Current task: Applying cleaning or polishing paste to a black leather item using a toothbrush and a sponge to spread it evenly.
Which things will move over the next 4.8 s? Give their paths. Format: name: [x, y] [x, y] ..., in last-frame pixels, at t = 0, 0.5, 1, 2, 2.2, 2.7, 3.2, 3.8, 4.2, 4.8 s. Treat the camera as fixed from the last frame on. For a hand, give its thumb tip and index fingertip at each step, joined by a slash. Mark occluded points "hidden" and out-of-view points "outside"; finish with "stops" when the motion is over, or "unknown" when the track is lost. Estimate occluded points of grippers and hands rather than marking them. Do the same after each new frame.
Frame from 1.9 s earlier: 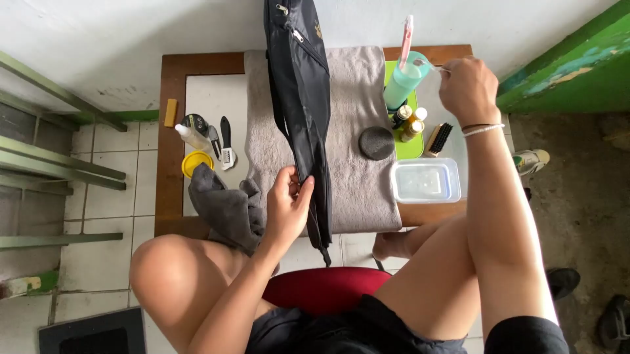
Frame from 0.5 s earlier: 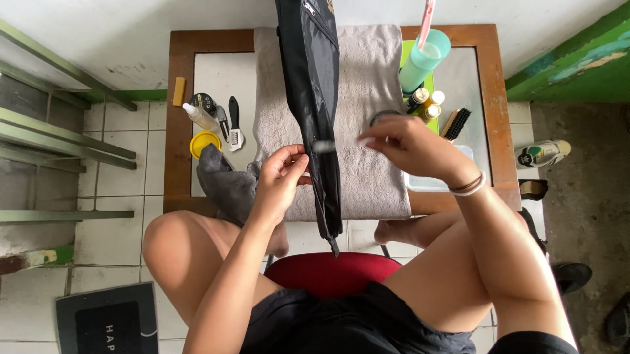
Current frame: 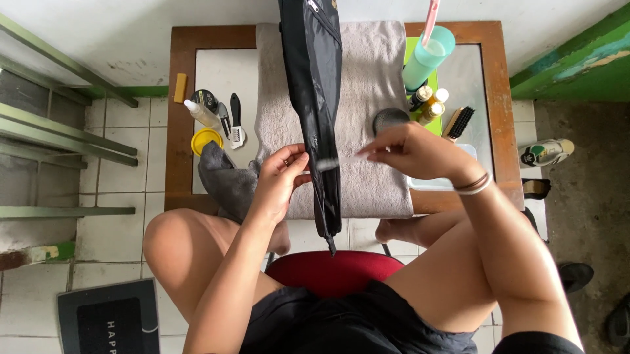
clear white toothbrush: [346, 159] [332, 152] [343, 155] [339, 173] [338, 178] [328, 145] [331, 174] [334, 157] [327, 149] [332, 123]
left hand: [307, 157]/[310, 149] [302, 158]/[306, 149] [303, 156]/[307, 148] [299, 156]/[305, 147] [300, 155]/[305, 146] [293, 153]/[298, 149] stops
right hand: [368, 157]/[360, 155] [353, 153]/[346, 149] [365, 156]/[359, 152] [360, 170]/[355, 170] [358, 174]/[352, 171] [346, 147]/[338, 142] [352, 173]/[346, 169] [352, 158]/[347, 154] [344, 151]/[336, 150] [326, 169]/[338, 161]

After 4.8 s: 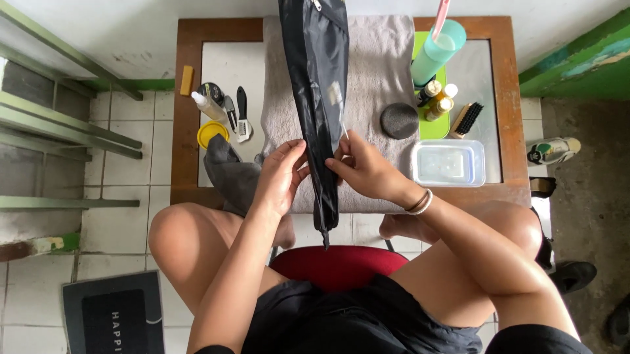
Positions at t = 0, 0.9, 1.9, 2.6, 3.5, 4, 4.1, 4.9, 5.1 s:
clear white toothbrush: [341, 116] [339, 147] [342, 163] [348, 189] [345, 135] [358, 114] [354, 114] [347, 157] [353, 125]
left hand: [303, 144]/[308, 144] [320, 185]/[312, 170] [310, 164]/[318, 160] [315, 165]/[320, 157] [307, 159]/[313, 151] [329, 190]/[320, 180] [327, 187]/[323, 190] stops
right hand: [334, 162]/[347, 154] [363, 146]/[359, 152] [364, 160]/[361, 171] [372, 181]/[366, 187] [383, 142]/[372, 145] [342, 183]/[355, 161] [341, 181]/[353, 162] [368, 158]/[370, 170] [374, 130]/[380, 141]

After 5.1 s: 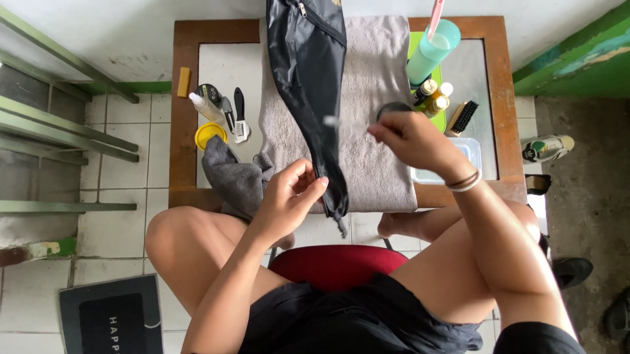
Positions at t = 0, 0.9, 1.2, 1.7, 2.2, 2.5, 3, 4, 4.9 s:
black ukulele case: [311, 84] [310, 80] [305, 76] [310, 85] [303, 94] [291, 78] [318, 73] [304, 82] [315, 89]
clear white toothbrush: [351, 124] [393, 102] [394, 76] [384, 82] [349, 106] [329, 119] [360, 108] [355, 98] [350, 103]
left hand: [324, 186]/[322, 191] [342, 190]/[327, 135] [300, 168]/[261, 149] [345, 210]/[319, 203] [316, 161]/[312, 150] [325, 109]/[292, 98] [330, 119]/[317, 93] [314, 121]/[304, 133] [317, 133]/[307, 135]
right hand: [372, 128]/[378, 139] [348, 170]/[378, 155] [366, 126]/[378, 122] [345, 104]/[361, 105] [340, 125]/[359, 107] [329, 149]/[337, 140] [339, 139]/[349, 138] [335, 146]/[345, 129] [335, 139]/[346, 135]

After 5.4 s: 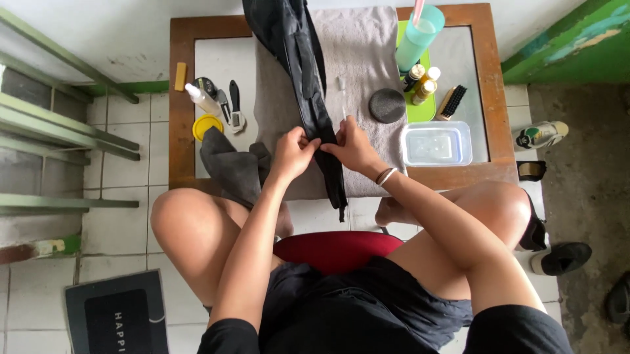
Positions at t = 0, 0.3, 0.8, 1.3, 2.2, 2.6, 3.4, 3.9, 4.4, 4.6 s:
black ukulele case: [303, 79] [303, 81] [299, 83] [301, 85] [286, 67] [285, 61] [289, 74] stops
clear white toothbrush: [344, 100] [339, 118] [346, 119] [337, 131] [406, 60] [438, 27] [328, 121] [314, 105] [311, 114] [312, 105]
left hand: [319, 142]/[309, 144] [320, 147]/[308, 149] [313, 162]/[301, 158] [326, 185]/[312, 175] [320, 186]/[301, 168] [324, 183]/[289, 132] [301, 144]/[285, 124] [298, 146]/[288, 133] stops
right hand: [326, 148]/[344, 132] [329, 162]/[342, 147] [330, 169]/[345, 151] [336, 177]/[344, 162] [444, 71]/[437, 67] [461, 34]/[451, 43] [351, 123]/[342, 119] [330, 104]/[324, 101] [325, 112]/[318, 110] [329, 105]/[325, 103]

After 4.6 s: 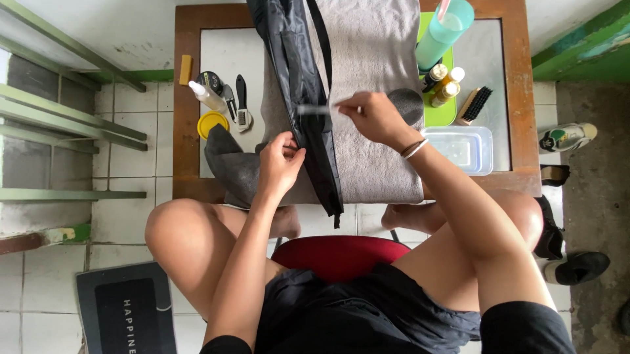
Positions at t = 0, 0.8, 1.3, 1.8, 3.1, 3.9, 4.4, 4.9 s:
clear white toothbrush: [322, 108] [325, 129] [323, 129] [327, 165] [343, 114] hidden hidden hidden
dark gray cloth: [233, 167] [233, 167] [233, 167] [233, 167] [233, 167] [233, 167] [256, 175] [306, 183]
left hand: [303, 151]/[294, 138] [302, 149]/[292, 136] [289, 136]/[294, 136] [297, 135]/[296, 136] [295, 135]/[296, 135] [300, 134]/[302, 136] [250, 152]/[198, 141] [302, 164]/[295, 136]
right hand: [340, 109]/[337, 105] [347, 128]/[336, 127] [340, 125]/[332, 124] [342, 156]/[336, 158] [363, 113]/[356, 110] [395, 71]/[385, 52] [325, 144]/[328, 117] [326, 143]/[325, 137]

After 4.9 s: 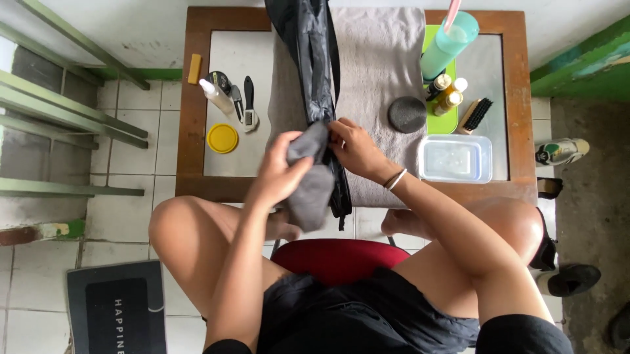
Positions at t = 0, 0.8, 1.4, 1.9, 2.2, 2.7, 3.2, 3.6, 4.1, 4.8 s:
black ukulele case: [315, 79] [313, 64] [318, 73] [324, 85] [326, 77] [320, 91] [262, 54] [330, 62] [363, 106] [321, 100]
dark gray cloth: [310, 182] [312, 154] [316, 180] [341, 230] [379, 242] [388, 220] [390, 169] [376, 178] [375, 145] [338, 155]
left hand: [309, 162]/[302, 135] [318, 88]/[305, 96] [314, 88]/[307, 110] [314, 86]/[306, 111] [362, 180]/[335, 175] [342, 104]/[338, 121] [346, 96]/[430, 69] [364, 105]/[370, 118] [360, 231]/[345, 224] [334, 211]/[335, 191]
right hand: [332, 143]/[331, 137] [334, 92]/[334, 82] [332, 170]/[333, 164] [352, 237]/[351, 231] [357, 236]/[352, 229] [380, 227]/[424, 170] [370, 141]/[396, 151] [399, 105]/[379, 109] [353, 106]/[350, 99] [316, 141]/[319, 139]

